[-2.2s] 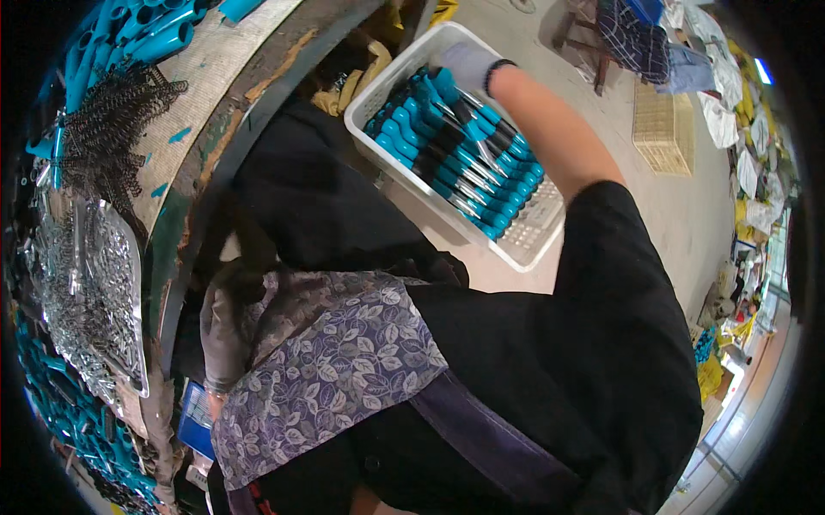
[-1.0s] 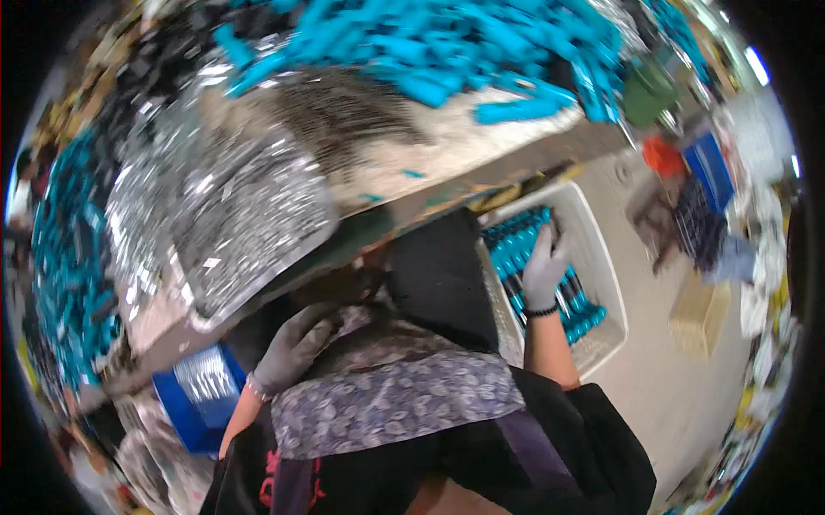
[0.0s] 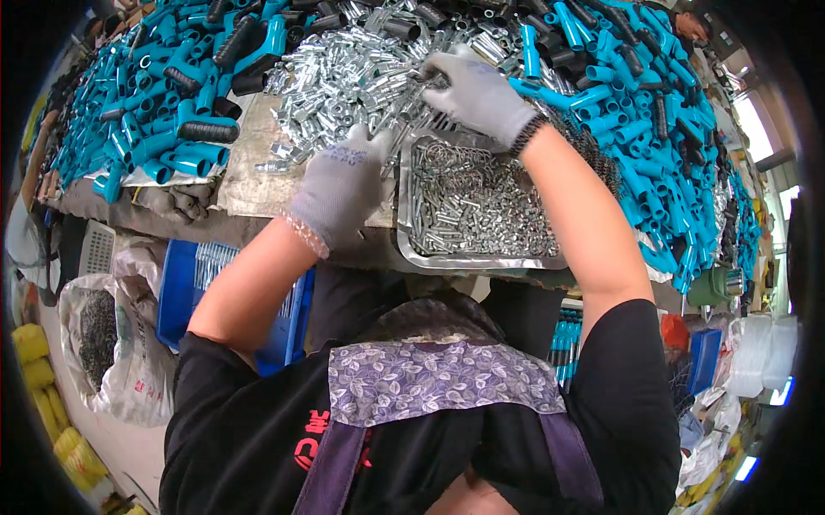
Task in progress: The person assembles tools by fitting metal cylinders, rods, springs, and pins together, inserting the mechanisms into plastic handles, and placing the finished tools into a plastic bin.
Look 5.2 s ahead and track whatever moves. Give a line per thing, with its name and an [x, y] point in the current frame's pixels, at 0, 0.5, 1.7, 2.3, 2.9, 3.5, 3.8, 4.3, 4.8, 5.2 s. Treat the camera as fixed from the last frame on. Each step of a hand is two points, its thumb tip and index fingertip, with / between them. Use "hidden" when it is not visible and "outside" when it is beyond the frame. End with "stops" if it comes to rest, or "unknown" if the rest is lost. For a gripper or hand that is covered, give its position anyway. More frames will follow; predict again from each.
shiny metal cylinder: hidden hidden [504, 88] [460, 334] [417, 311] [434, 317] [408, 314] [409, 288] hidden hidden
long steel tube: hidden hidden hidden hidden [407, 333] [393, 330] [385, 328] [365, 324] hidden hidden
dark coil spring: hidden hidden hidden hidden hidden hidden [539, 166] [472, 277] hidden hidden
left hand: [384, 183]/[387, 139] [420, 125]/[452, 105] [432, 109]/[423, 95] [461, 370]/[469, 293] [429, 286]/[439, 302] [417, 327]/[424, 307] [388, 331]/[391, 318] [372, 301]/[379, 287] [292, 317]/[290, 286] [220, 272]/[214, 268]
right hand: [429, 99]/[432, 78] [483, 157]/[485, 147] [514, 92]/[515, 79] [467, 355]/[461, 319] [468, 263]/[476, 244] [497, 170]/[508, 139] [534, 174]/[536, 150] [503, 284]/[488, 254] [412, 324]/[404, 273] [458, 289]/[453, 264]

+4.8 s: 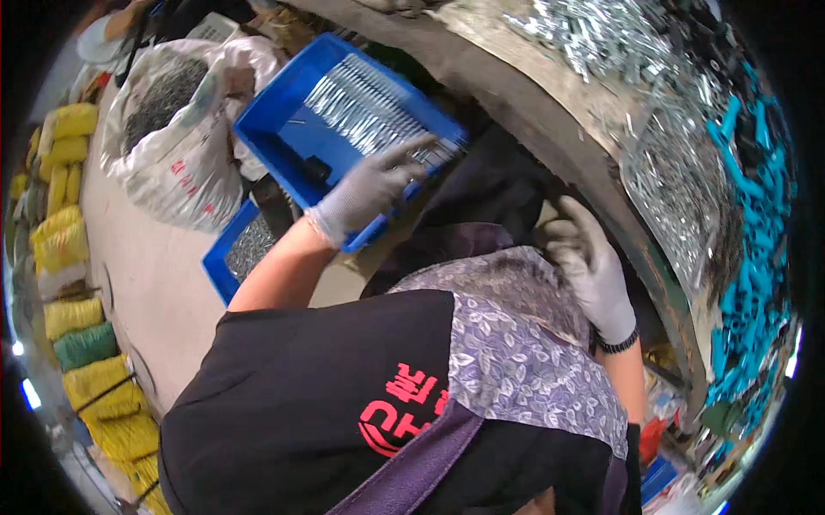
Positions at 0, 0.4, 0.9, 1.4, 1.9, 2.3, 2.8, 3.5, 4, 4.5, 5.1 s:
shiny metal cylinder: hidden hidden hidden [538, 205] [578, 281] [582, 298] [584, 303] [589, 308] [594, 313] [592, 294] [585, 293]
long steel tube: hidden hidden hidden hidden [555, 273] [563, 287] [570, 295] [573, 298] [579, 303] [567, 293] [552, 280]
dark coil spring: hidden hidden hidden [556, 200] [597, 284] [602, 308] [602, 312] [604, 312] [609, 315] [607, 302] [597, 289]
thin metal rod with thick end: hidden hidden [334, 85] [540, 246] [624, 335] [617, 322] [615, 323] hidden hidden [612, 307] [596, 299]
left hand: [417, 173]/[430, 144] [334, 105]/[330, 100] [341, 102]/[338, 94] [515, 247]/[518, 236] [552, 283]/[563, 264] [559, 291]/[566, 278] [568, 299]/[571, 287] [567, 299]/[571, 289] [569, 301]/[577, 292] [575, 282]/[582, 273] [568, 277]/[569, 273]
right hand: [559, 250]/[567, 201] [590, 251]/[590, 228] [577, 264]/[577, 237] [527, 254]/[532, 235] [629, 345]/[626, 344] [613, 320]/[614, 316] [605, 319]/[607, 316] [611, 314]/[608, 304] [615, 316]/[613, 307] [626, 315]/[624, 300] [635, 319]/[637, 306]

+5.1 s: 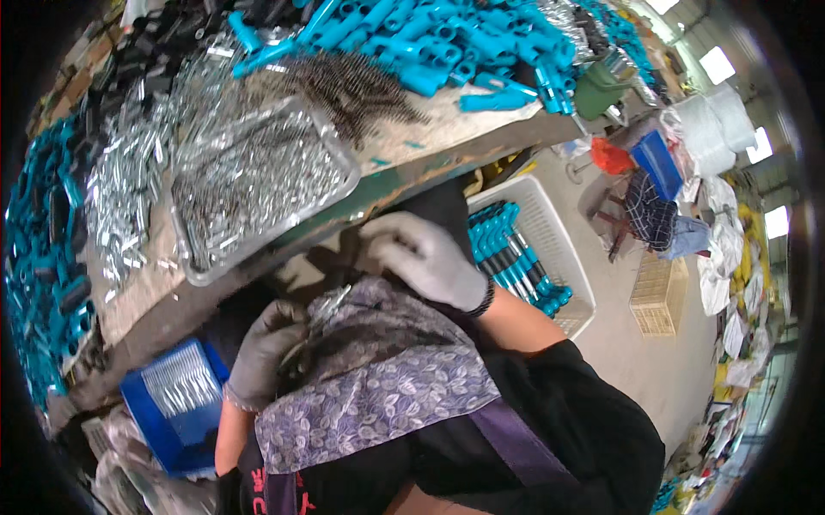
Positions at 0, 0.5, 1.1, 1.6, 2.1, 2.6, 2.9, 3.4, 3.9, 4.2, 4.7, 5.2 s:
shiny metal cylinder: [331, 305] [311, 307] [294, 332] [292, 319] [289, 307] [269, 309] hidden hidden hidden hidden hidden [249, 288]
long steel tube: [299, 345] [285, 348] [271, 374] [287, 364] hidden hidden hidden hidden hidden hidden [262, 369] hidden
dark coil spring: [330, 293] [325, 293] [308, 312] hidden hidden hidden hidden hidden hidden hidden hidden hidden
thin metal rod with thick end: [344, 292] [328, 289] [312, 309] hidden hidden hidden hidden hidden hidden hidden hidden hidden
slotted teal plastic sleeve: [494, 102] [480, 102] [360, 272] [316, 328] [283, 314] [265, 319] [261, 333] [268, 340] [272, 324] [248, 297] [239, 297] [247, 287]
left hand: [303, 327]/[302, 321] [283, 324]/[289, 318] [273, 343]/[275, 342] [288, 333]/[300, 333] [277, 336]/[295, 314] [252, 334]/[279, 316] [254, 337]/[278, 318] [275, 347]/[288, 320] [262, 358]/[259, 307] [248, 333]/[253, 292] [237, 319]/[236, 273] [266, 324]/[243, 270]
right hand: [380, 252]/[372, 240] [495, 111]/[467, 87] [380, 263]/[366, 247] [328, 317]/[318, 309] [235, 267]/[223, 256] [233, 209]/[223, 199] [260, 308]/[245, 294] [281, 337]/[263, 329] [282, 191]/[275, 172] [288, 188]/[284, 179] [260, 308]/[248, 301] [262, 305]/[250, 268]

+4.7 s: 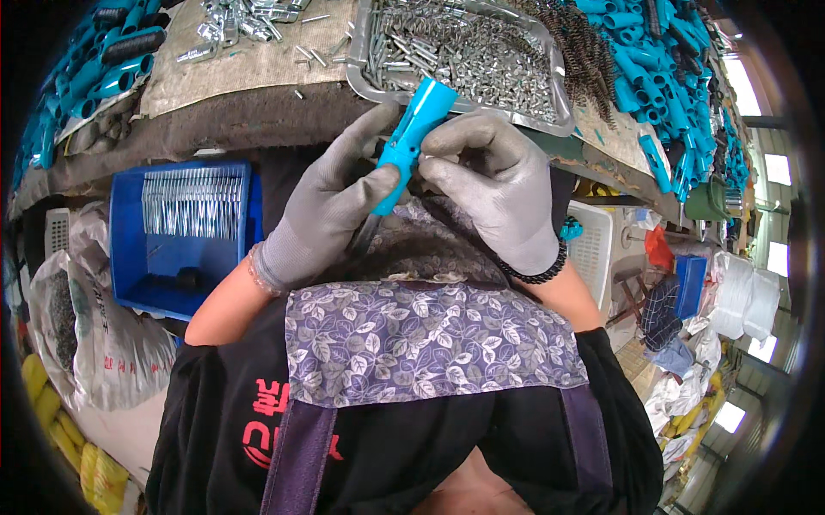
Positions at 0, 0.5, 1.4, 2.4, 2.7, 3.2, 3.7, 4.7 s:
shiny metal cylinder: hidden [425, 140] hidden hidden hidden [407, 177] hidden hidden
long steel tube: [366, 234] hidden hidden [365, 229] [387, 238] [366, 210] [349, 187] [333, 233]
slotted teal plastic sleeve: [410, 142] [429, 138] [375, 198] [383, 114] [409, 104] [408, 171] [326, 84] [354, 130]
left hand: [389, 163]/[397, 116] [413, 188]/[411, 119] [360, 205]/[390, 192] [334, 94]/[400, 141] [350, 96]/[435, 115] [348, 148]/[433, 182] [296, 83]/[360, 78] [323, 126]/[374, 139]
right hand: [425, 169]/[423, 153] [442, 168]/[454, 123] [460, 76]/[479, 50] [419, 157]/[417, 139] [432, 129]/[436, 111] [422, 186]/[399, 151] [353, 197]/[371, 190] outside

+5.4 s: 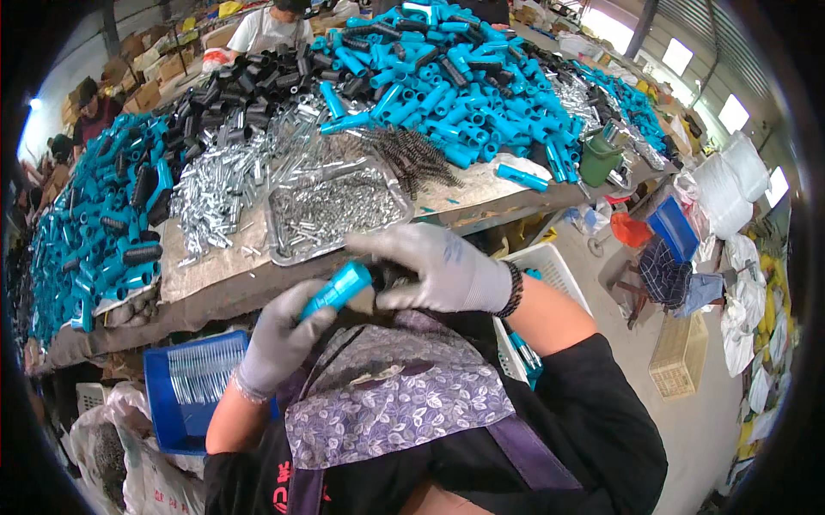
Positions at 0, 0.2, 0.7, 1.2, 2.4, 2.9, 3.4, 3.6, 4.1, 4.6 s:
slotted teal plastic sleeve: [335, 291] [342, 290] [361, 286] [364, 293] [379, 290] [329, 286] [324, 281] [335, 285] [341, 322] [342, 300]
black ribbed grip sleeve: [391, 274] [380, 277] [358, 284] [366, 289] [382, 288] [327, 290] [323, 287] [338, 285] [345, 319] [346, 296]
dark coil spring: hidden hidden hidden [454, 182] [408, 271] [343, 269] [335, 259] [365, 257] hidden hidden
teal pistol-grip handle: hidden hidden hidden hidden hidden hidden [455, 63] [434, 194] [394, 283] [419, 272]
left hand: [329, 311]/[332, 300] [357, 322]/[366, 312] [330, 291]/[376, 287] [354, 292]/[372, 297] [387, 301]/[384, 281] [327, 289]/[342, 290] [317, 291]/[331, 287] [330, 295]/[334, 281] [341, 332]/[346, 319] [350, 317]/[340, 290]
right hand: [383, 299]/[351, 239] [379, 325]/[336, 292] [368, 304]/[354, 261] [467, 184]/[469, 174] [420, 274]/[411, 261] [415, 63]/[425, 51] [457, 67]/[457, 57] [429, 171]/[422, 165] [411, 293]/[384, 259] [397, 243]/[386, 236]

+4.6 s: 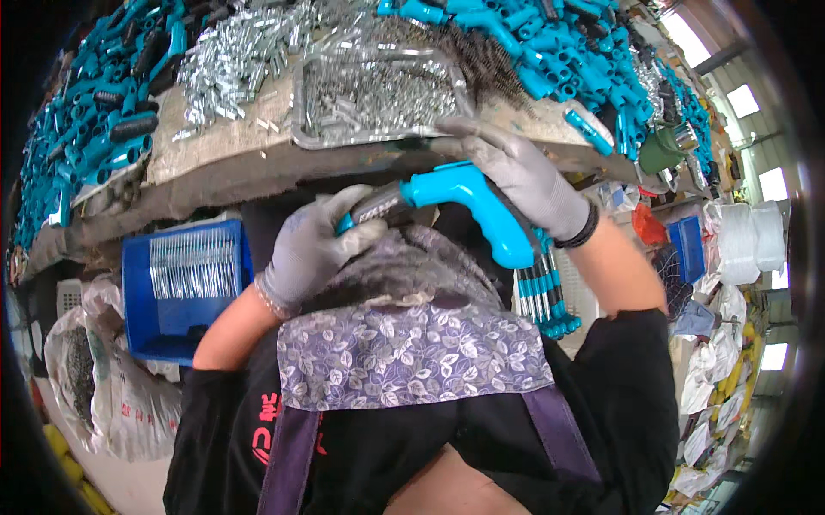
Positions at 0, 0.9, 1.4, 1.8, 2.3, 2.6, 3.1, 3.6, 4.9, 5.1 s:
slotted teal plastic sleeve: [371, 209] [357, 215] [331, 216] [389, 252] [338, 246] [378, 238] [376, 253] [266, 285] [308, 255] [311, 249]
black ribbed grip sleeve: [378, 205] [365, 213] [339, 213] [400, 249] [349, 226] [385, 235] [379, 250] [258, 281] [278, 263] [280, 256]
teal pistol-grip handle: [474, 200] [437, 190] [408, 164] [464, 225] [404, 167] [455, 195] [420, 198] [194, 259] [213, 286] [217, 279]
short metal nozzle: hidden hidden hidden hidden hidden hidden hidden [183, 134] [413, 236] [423, 230]
left hand: [377, 232]/[371, 197] [369, 236]/[368, 208] [355, 237]/[362, 217] [383, 260]/[386, 239] [359, 233]/[366, 222] [384, 248]/[386, 234] [377, 268]/[385, 257] [312, 293]/[318, 279] [373, 255]/[370, 227] [374, 244]/[373, 221]
right hand: [462, 159]/[445, 147] [454, 201]/[463, 148] [481, 153]/[452, 128] [487, 181]/[448, 179] [483, 156]/[449, 137] [462, 129]/[435, 112] [427, 214]/[379, 163] [187, 126]/[193, 118] [409, 241]/[407, 230] [416, 233]/[410, 210]

